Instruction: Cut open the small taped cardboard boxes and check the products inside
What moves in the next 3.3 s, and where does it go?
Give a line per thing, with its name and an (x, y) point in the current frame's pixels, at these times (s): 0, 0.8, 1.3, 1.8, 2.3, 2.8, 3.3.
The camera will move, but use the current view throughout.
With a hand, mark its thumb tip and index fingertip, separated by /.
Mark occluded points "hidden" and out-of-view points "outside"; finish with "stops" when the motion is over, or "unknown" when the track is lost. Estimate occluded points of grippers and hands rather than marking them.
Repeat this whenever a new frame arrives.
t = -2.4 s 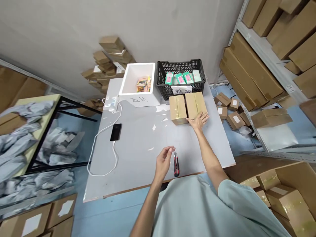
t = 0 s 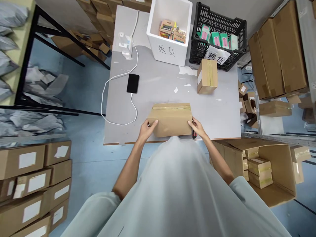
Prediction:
left hand: (157, 121)/(155, 118) (151, 121)/(154, 123) (156, 118)/(154, 116) (156, 121)/(156, 121) (164, 130)/(162, 126) (160, 120)/(161, 121) (158, 128)/(157, 125)
right hand: (188, 121)/(187, 116) (189, 121)/(189, 118) (191, 120)/(191, 121) (193, 121)/(192, 123) (186, 130)/(188, 124) (186, 119)/(186, 122) (189, 128)/(187, 124)

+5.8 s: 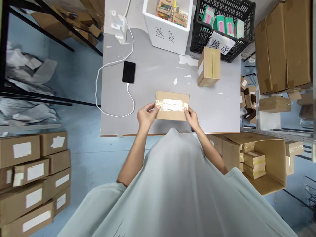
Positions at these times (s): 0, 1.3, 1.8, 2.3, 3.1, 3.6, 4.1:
long taped cardboard box: (172, 106) (178, 107) (169, 108) (180, 106) (167, 107) (179, 107) (177, 110)
left hand: (159, 106)/(156, 104) (159, 107)/(157, 105) (147, 105)/(149, 107) (161, 105)/(164, 111) (154, 105)/(153, 107) (155, 106)/(159, 112) (162, 105)/(162, 106)
right hand: (185, 107)/(182, 104) (198, 108)/(197, 100) (188, 106)/(186, 102) (203, 104)/(204, 104) (181, 108)/(178, 102) (199, 109)/(199, 106) (194, 107)/(193, 103)

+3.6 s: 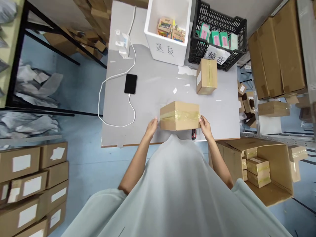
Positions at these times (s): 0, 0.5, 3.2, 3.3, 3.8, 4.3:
long taped cardboard box: (179, 116) (178, 119) (176, 119) (170, 121) (174, 119) (171, 118)
red and black utility knife: (194, 134) (194, 134) (194, 134) (194, 134) (194, 132) (191, 114)
left hand: (156, 115)/(160, 120) (162, 115)/(163, 115) (170, 110)/(156, 105) (160, 114)/(146, 112) (167, 120)/(158, 107) (164, 126)/(161, 108)
right hand: (199, 117)/(199, 114) (194, 116)/(193, 111) (204, 121)/(202, 120) (197, 128)/(197, 126) (193, 127)/(194, 127) (189, 116)/(190, 113)

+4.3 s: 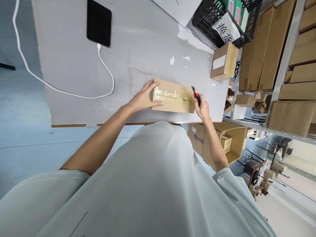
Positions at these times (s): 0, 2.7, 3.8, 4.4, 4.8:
long taped cardboard box: (173, 97) (173, 98) (188, 101) (185, 101) (185, 101)
red and black utility knife: (197, 97) (195, 103) (202, 103) (191, 108) (176, 104)
left hand: (165, 106)/(159, 82) (174, 94)/(154, 81) unknown
right hand: (195, 98)/(194, 95) (196, 104)/(193, 103) (203, 105)/(199, 103) (191, 110)/(191, 104) (177, 109)/(177, 100)

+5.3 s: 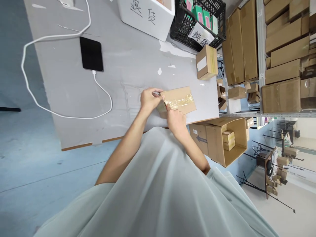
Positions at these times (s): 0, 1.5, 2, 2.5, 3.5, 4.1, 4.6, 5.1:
long taped cardboard box: (177, 103) (179, 100) (177, 100) (175, 100) (176, 103) (179, 103) (182, 102) (158, 109)
red and black utility knife: (166, 105) (201, 106) (194, 99) (192, 100) (194, 105) (194, 112) (199, 105) (183, 105)
left hand: (162, 97)/(163, 92) (191, 98)/(190, 95) (191, 98)/(189, 95) (188, 98)/(187, 96) (189, 100)/(188, 99) (189, 99)/(188, 98) (183, 99)/(179, 92) (138, 106)/(126, 105)
right hand: (172, 114)/(168, 105) (202, 109)/(198, 101) (196, 101)/(192, 95) (194, 102)/(191, 95) (197, 109)/(193, 104) (198, 118)/(194, 110) (200, 108)/(198, 103) (181, 103)/(179, 105)

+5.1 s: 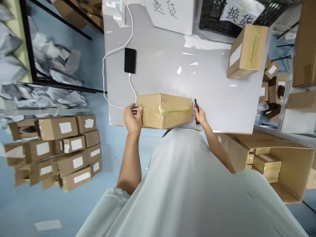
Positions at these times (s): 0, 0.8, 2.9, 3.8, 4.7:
long taped cardboard box: (164, 111) (183, 108) (171, 108) (191, 109) (190, 109)
red and black utility knife: (197, 110) (209, 106) (238, 116) (206, 110) (191, 112)
left hand: (140, 107)/(135, 103) (161, 104)/(165, 100) (155, 108)/(151, 100) unknown
right hand: (194, 107)/(193, 109) (206, 109)/(208, 106) (236, 116)/(237, 117) (205, 112)/(210, 103) (188, 116)/(191, 106)

